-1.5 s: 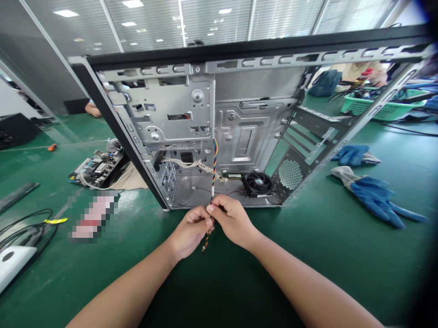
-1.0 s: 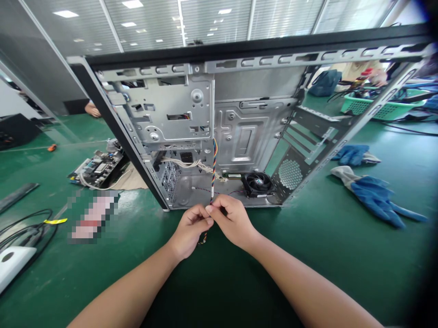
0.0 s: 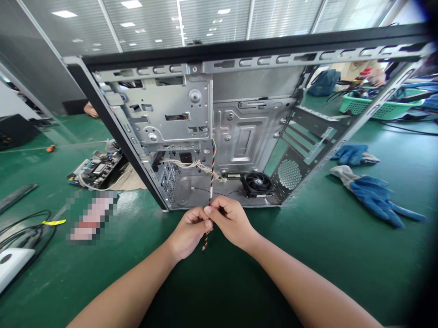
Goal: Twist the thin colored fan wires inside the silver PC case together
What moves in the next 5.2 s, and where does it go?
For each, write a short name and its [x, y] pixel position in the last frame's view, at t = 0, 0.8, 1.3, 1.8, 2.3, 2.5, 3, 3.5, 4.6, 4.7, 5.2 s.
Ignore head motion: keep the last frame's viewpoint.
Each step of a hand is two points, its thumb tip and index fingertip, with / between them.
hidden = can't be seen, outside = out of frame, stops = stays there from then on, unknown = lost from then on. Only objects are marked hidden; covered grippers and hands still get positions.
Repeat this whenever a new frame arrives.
twisted multicolored fan wires: [211, 191] [209, 189] [209, 188] [212, 189] [217, 188] [220, 186] [221, 186] [217, 188] [218, 188] [218, 188] [214, 186]
left hand: [212, 223]/[207, 224] [211, 221]/[206, 223] [209, 216]/[205, 221] [212, 219]/[209, 222] [219, 215]/[214, 220] [225, 217]/[218, 217] [222, 216]/[216, 220] [220, 218]/[215, 222] [221, 218]/[217, 220] [222, 219]/[218, 220] [219, 216]/[220, 210]
right hand: [207, 209]/[215, 218] [203, 206]/[211, 215] [203, 201]/[210, 212] [207, 205]/[215, 216] [212, 201]/[219, 213] [215, 197]/[222, 210] [216, 199]/[223, 211] [212, 202]/[220, 213] [214, 201]/[221, 210] [213, 203]/[221, 211] [210, 201]/[217, 210]

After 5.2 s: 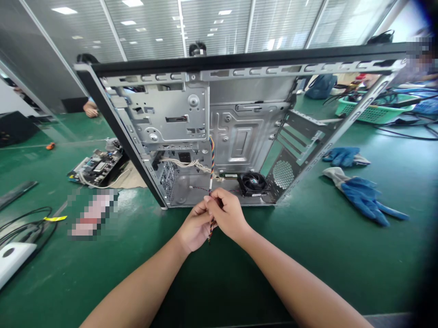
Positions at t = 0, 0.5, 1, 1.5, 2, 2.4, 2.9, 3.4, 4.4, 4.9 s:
left hand: [216, 212]/[216, 207] [215, 211]/[215, 206] [218, 212]/[217, 211] [218, 214]/[215, 215] stops

